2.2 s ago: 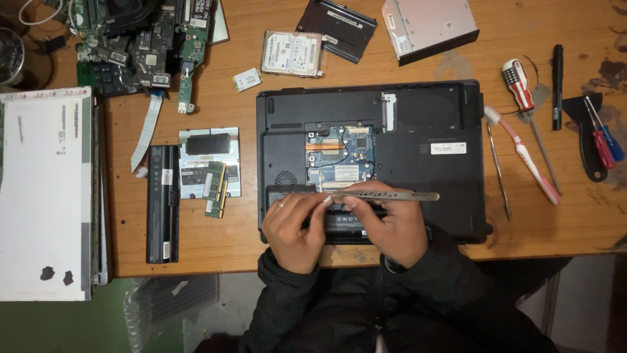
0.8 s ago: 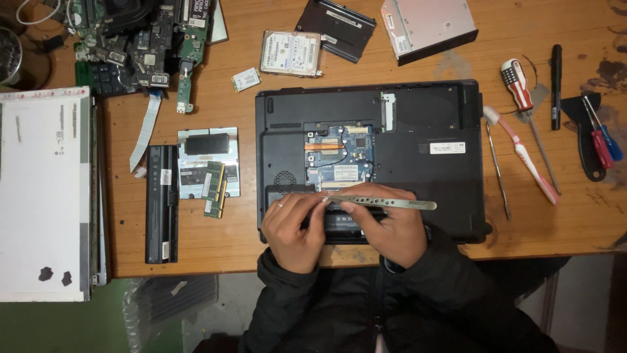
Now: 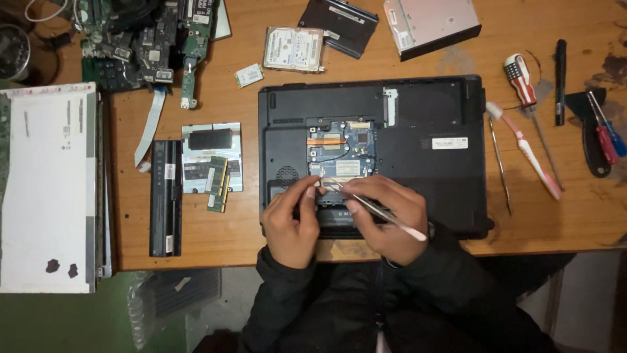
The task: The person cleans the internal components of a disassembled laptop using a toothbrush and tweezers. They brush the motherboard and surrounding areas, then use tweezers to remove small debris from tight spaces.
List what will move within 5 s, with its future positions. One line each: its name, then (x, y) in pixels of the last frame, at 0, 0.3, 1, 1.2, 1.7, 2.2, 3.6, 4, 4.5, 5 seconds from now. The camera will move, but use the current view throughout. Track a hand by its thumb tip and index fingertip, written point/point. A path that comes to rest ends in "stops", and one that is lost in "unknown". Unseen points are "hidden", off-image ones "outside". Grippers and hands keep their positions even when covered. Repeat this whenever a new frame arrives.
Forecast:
metal tweezers: (380, 212) (367, 219) (366, 219) (366, 219) (369, 216) (379, 212) (372, 213) stops
right hand: (354, 204)/(349, 187) (341, 211)/(340, 194) (340, 211)/(337, 194) (340, 211)/(337, 194) (342, 211)/(340, 191) (350, 205)/(350, 187) (343, 211)/(341, 192) stops

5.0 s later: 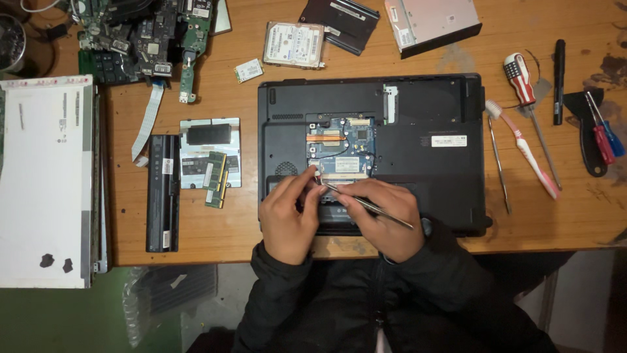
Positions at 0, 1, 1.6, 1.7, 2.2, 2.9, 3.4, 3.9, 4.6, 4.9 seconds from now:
metal tweezers: (370, 207) (358, 214) (357, 220) (357, 220) (358, 218) (362, 224) (355, 233) stops
small white wired connector: (317, 174) (319, 178) (321, 181) (322, 181) (318, 180) (319, 189) stops
left hand: (320, 187)/(313, 166) (322, 187)/(315, 172) (322, 193)/(316, 175) (321, 193)/(316, 173) (310, 181)/(312, 179) (310, 189)/(312, 188) (311, 192)/(313, 191) stops
right hand: (344, 201)/(341, 188) (336, 204)/(335, 188) (335, 206)/(332, 194) (334, 205)/(332, 191) (335, 214)/(337, 198) (340, 214)/(342, 199) (335, 224)/(353, 222) stops

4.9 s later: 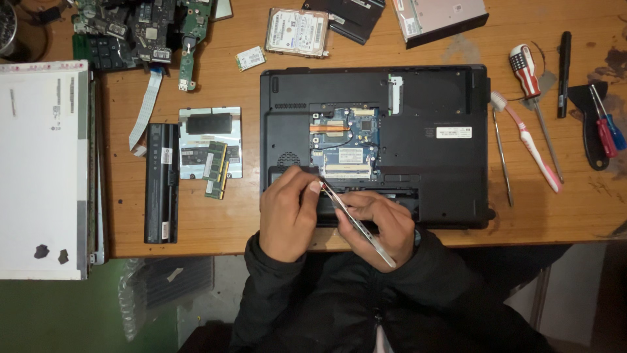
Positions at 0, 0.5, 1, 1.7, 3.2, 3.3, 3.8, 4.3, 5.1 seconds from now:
metal tweezers: (359, 224) (361, 224) (360, 225) (360, 225) (361, 224) (361, 223) (362, 224) (377, 229) (584, 200)
small white wired connector: (321, 183) (323, 183) (322, 184) (322, 183) (322, 182) (321, 182) (323, 183) (317, 164) (318, 155)
left hand: (313, 184)/(316, 185) (315, 184)/(318, 185) (314, 184)/(317, 185) (315, 184)/(318, 183) (311, 181)/(316, 182) (312, 181)/(316, 182) (313, 181)/(317, 184) (303, 167)/(309, 162) (296, 285)/(287, 273)
right hand: (338, 214)/(356, 213) (340, 216)/(359, 214) (338, 215)/(357, 213) (339, 217)/(357, 214) (341, 216)/(359, 213) (341, 215)/(359, 213) (340, 215)/(358, 213) (352, 220)/(372, 215) (562, 182)/(588, 183)

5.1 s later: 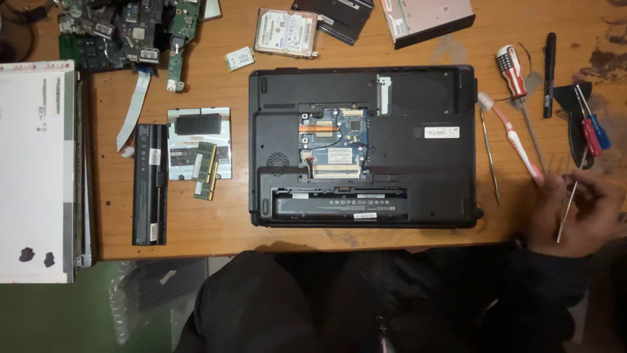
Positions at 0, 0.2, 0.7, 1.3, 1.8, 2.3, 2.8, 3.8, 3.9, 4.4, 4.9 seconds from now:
metal tweezers: (571, 196) (582, 187) (572, 151) stops
pink and white toothbrush: (513, 138) (513, 138) (513, 138) (547, 112) (359, 137) (359, 135) (364, 124) (370, 129) (368, 137) (370, 138) (370, 131)
left hand: (287, 286)/(277, 274) (287, 290)/(276, 278) (289, 256)/(274, 238) (321, 184)/(311, 161) (319, 216)/(311, 206) (314, 211)/(308, 202) (311, 209)/(307, 206) stops
right hand: (550, 179)/(575, 179) (569, 174)/(589, 170) (598, 161)/(588, 130) (544, 139)/(553, 147) (368, 148)/(383, 133) (362, 143)/(377, 130) (361, 141)/(376, 131) (362, 145)/(377, 135) stops

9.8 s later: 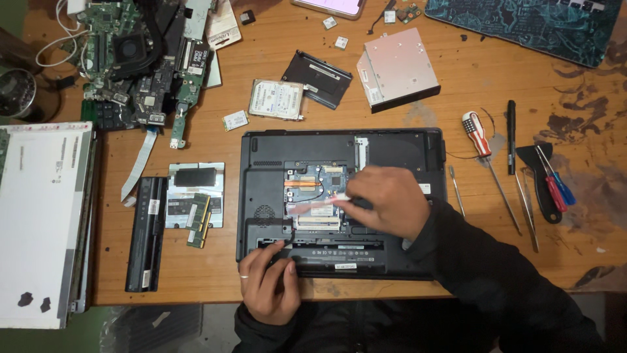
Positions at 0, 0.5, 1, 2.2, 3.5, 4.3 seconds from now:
pink and white toothbrush: (340, 198) (338, 200) (339, 194) (361, 198) (367, 203) (371, 203)
right hand: (338, 204)/(352, 195) (337, 208)/(350, 199) (339, 204)/(353, 195) (360, 205)/(371, 195) (371, 209)/(379, 200) (374, 212)/(383, 201)

